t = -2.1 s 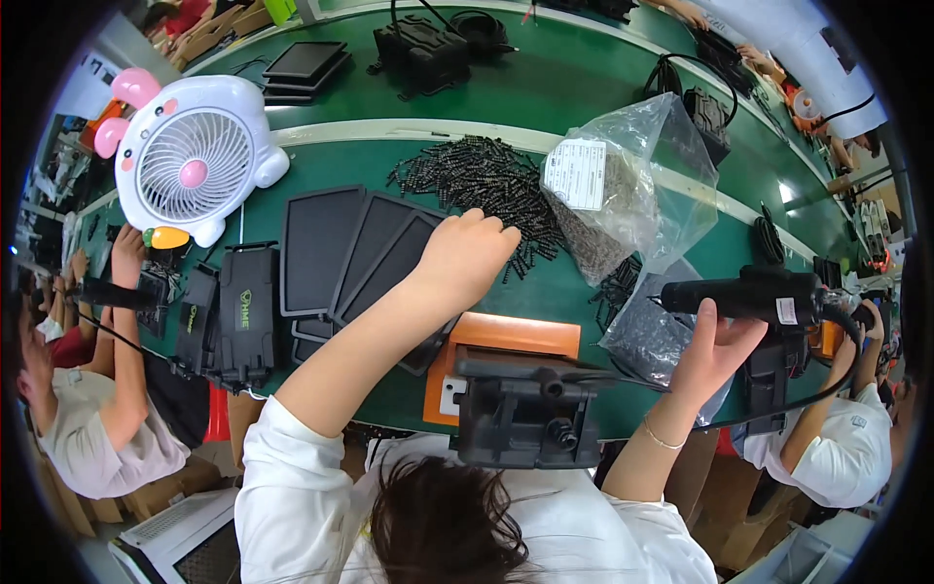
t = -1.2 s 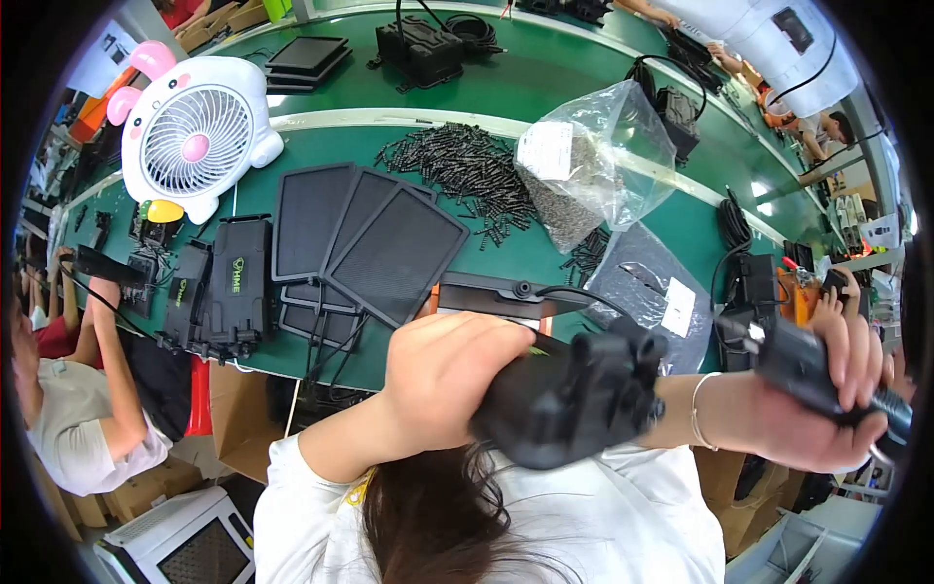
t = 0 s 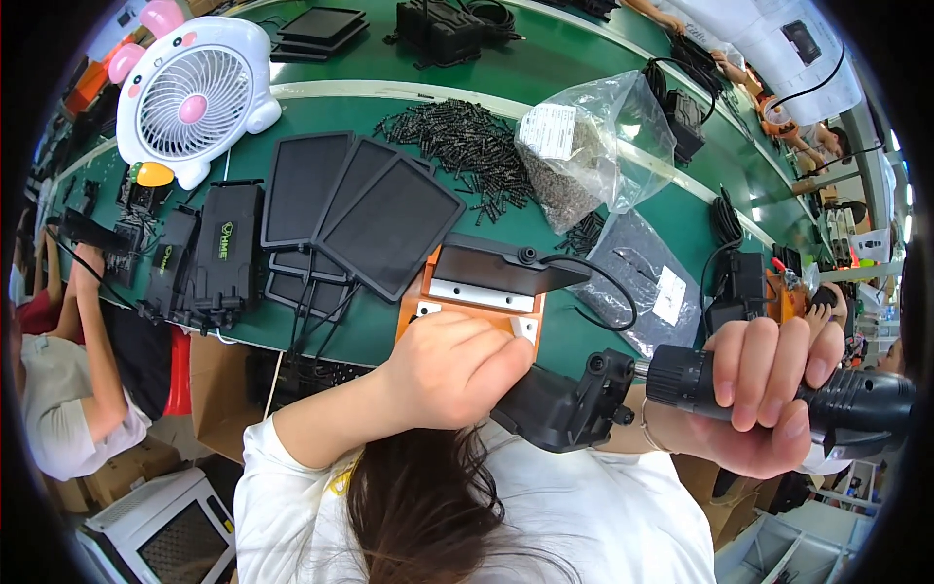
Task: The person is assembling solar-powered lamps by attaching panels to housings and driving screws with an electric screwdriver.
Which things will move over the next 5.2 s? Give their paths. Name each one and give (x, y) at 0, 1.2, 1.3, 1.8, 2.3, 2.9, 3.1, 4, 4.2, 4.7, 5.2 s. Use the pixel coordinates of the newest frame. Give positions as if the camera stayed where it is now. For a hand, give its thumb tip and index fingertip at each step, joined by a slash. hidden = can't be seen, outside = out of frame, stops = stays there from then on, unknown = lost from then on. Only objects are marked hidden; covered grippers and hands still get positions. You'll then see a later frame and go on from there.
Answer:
black electric screwdriver: (773, 394) (750, 410) (746, 415) (751, 394) (751, 352) (744, 329) (747, 323) (716, 444) (724, 426) (786, 325) (697, 238)
black lamp housing: (547, 397) (549, 381) (551, 378) (549, 378) (551, 385) (547, 378) (542, 373) (520, 384) (523, 386) (527, 324) (523, 329)
left hand: (508, 362)/(515, 350) (516, 355)/(523, 336) (516, 352)/(521, 333) (508, 348)/(515, 330) (510, 342)/(511, 331) (504, 343)/(509, 324) (501, 342)/(508, 321) (504, 379)/(502, 373) (510, 377)/(514, 367) (499, 331)/(481, 287) (495, 338)/(471, 292)
right hand: (799, 422)/(819, 371) (763, 471)/(800, 428) (760, 475)/(795, 428) (770, 462)/(809, 404) (793, 400)/(816, 350) (799, 376)/(823, 313) (808, 361)/(825, 289) (723, 530)/(769, 487) (750, 517)/(787, 464) (817, 330)/(821, 298) (716, 334)/(729, 320)

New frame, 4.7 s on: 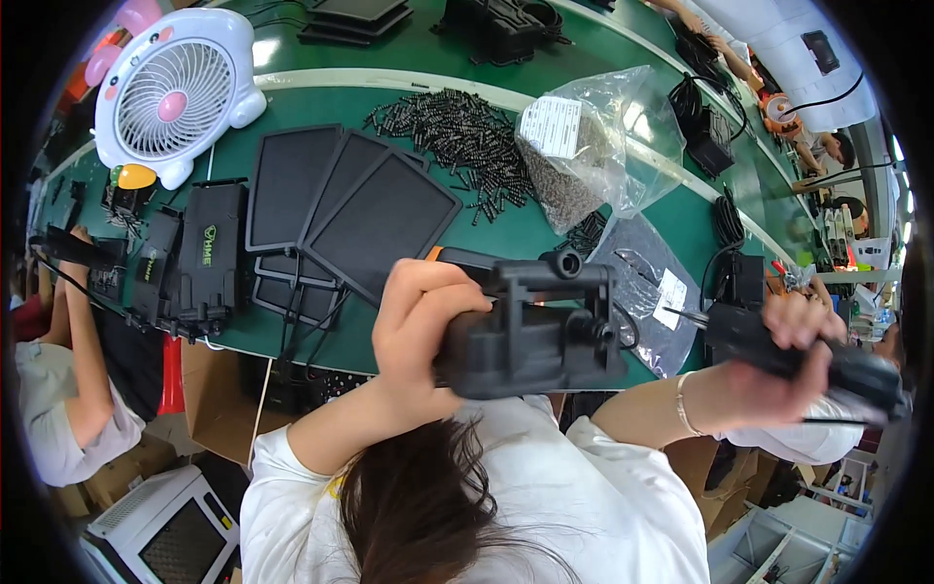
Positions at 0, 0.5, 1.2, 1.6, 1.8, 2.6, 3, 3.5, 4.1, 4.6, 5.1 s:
black electric screwdriver: (795, 358) (705, 242) stops
black lamp housing: (528, 343) (523, 346) (499, 320) (498, 343) (501, 345) (503, 337) (512, 326) (507, 321) (509, 348) (520, 331) (520, 331)
black solar panel with hinge and cable: (474, 264) (505, 278) (507, 256) (504, 270) (509, 271) (492, 280) (495, 282) (491, 286) (488, 293) (492, 284) (492, 284)
stack of black solar panels: (356, 18) (356, 18) (356, 18) (356, 18) (356, 18) (356, 18) (409, 15) (420, 21) (392, 0) (447, 79) (439, 114)
left hand: (499, 348)/(480, 303) (494, 352)/(468, 305) (468, 320)/(488, 267) (475, 333)/(491, 297) (474, 332)/(486, 303) (334, 31)/(313, 22) (364, 39)/(349, 36) (345, 45)/(351, 26) outside outside (304, 87)/(307, 71)
right hand: (823, 360)/(830, 326) (722, 357)/(737, 342) (570, 344)/(582, 335) (556, 377)/(566, 360) (556, 381)/(567, 362) (587, 397)/(546, 356) (585, 392)/(541, 366) (589, 390)/(544, 368) (559, 420)/(546, 353) (521, 73)/(469, 84) (500, 89)/(455, 97)

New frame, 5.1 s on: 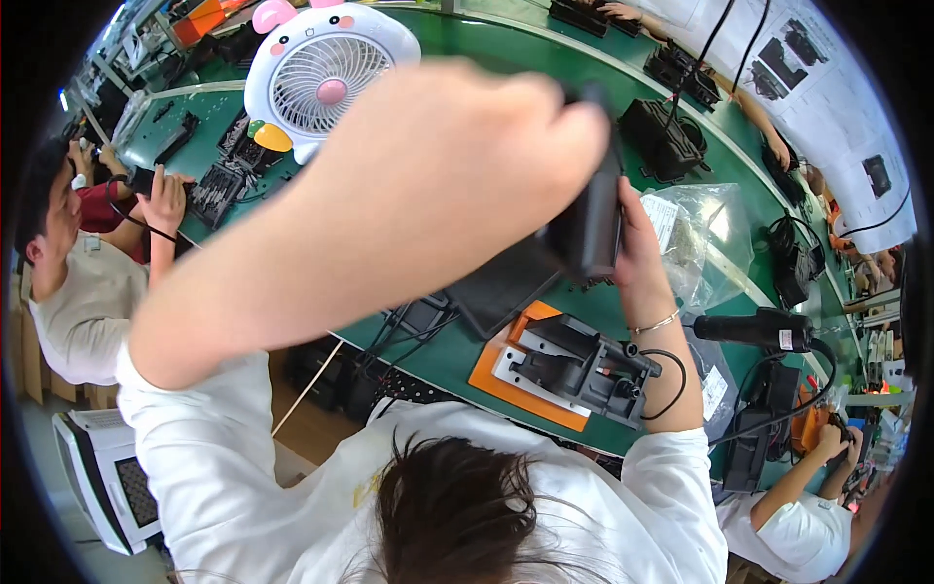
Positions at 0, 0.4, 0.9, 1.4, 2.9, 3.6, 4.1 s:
black lamp housing: (601, 380) (601, 380) (601, 380) (601, 380) (584, 388) (595, 444) (595, 444)
black solar panel with hinge and cable: (584, 339) (584, 339) (584, 339) (584, 339) (582, 342) (574, 393) (574, 393)
stack of black solar panels: (587, 197) (502, 260) (513, 273) (433, 212) (423, 246) stops
black solar panel: (504, 289) (489, 268) (472, 243) hidden hidden hidden hidden
black solar panel: (477, 220) (477, 220) (460, 235) hidden hidden hidden hidden
left hand: (525, 151)/(537, 144) (449, 339)/(432, 304) (454, 348)/(444, 331) (393, 288)/(381, 281) (551, 276)/(562, 264) (562, 281)/(573, 272) (580, 276)/(586, 267)
right hand: (620, 181)/(581, 176) (526, 206)/(526, 208) (523, 218)/(527, 205) (424, 151)/(446, 136) (587, 423)/(632, 336) (660, 409)/(664, 391) (618, 372)/(622, 364)

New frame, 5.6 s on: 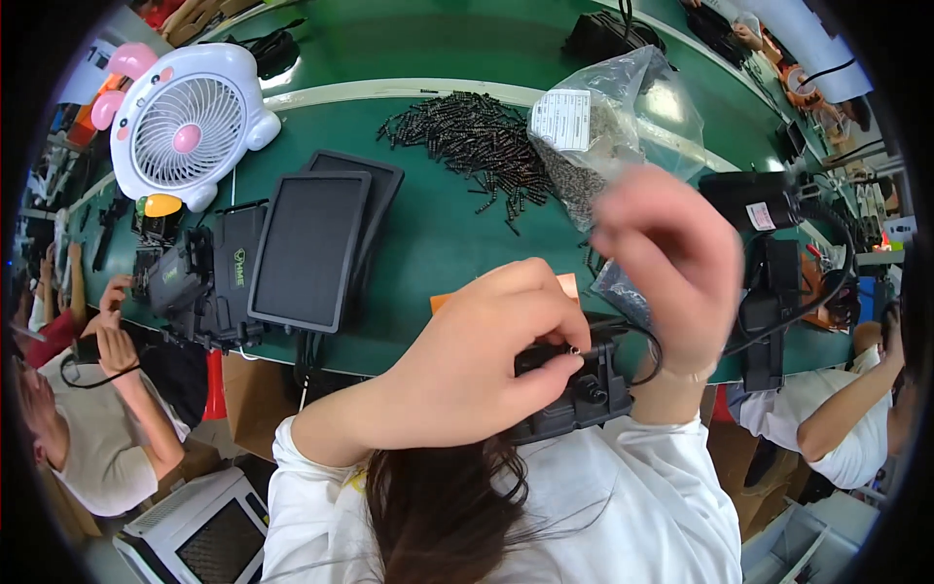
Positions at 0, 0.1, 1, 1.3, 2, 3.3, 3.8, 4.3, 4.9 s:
black electric screwdriver: (752, 201) (752, 201) (752, 201) (713, 204) (791, 350) (764, 390) (800, 396) (761, 277) (733, 193)
black lamp housing: (572, 401) (573, 402) (567, 374) (563, 375) (578, 382) (596, 373) (587, 349) (583, 327) (471, 408)
black solar panel with hinge and cable: (584, 336) (567, 343) (547, 316) (550, 317) (568, 323) (596, 319) (584, 297) (542, 282) (651, 311)
left hand: (557, 364)/(574, 344) (557, 364)/(572, 344) (544, 348)/(539, 291) (544, 347)/(539, 297) (554, 357)/(548, 316) (570, 351)/(558, 314) (571, 328)/(562, 297) (533, 352)/(529, 313) (406, 386)/(423, 373)
right hand: (601, 248)/(591, 229) (603, 341)/(610, 324) (606, 293)/(602, 277) (685, 205)/(763, 210) unknown

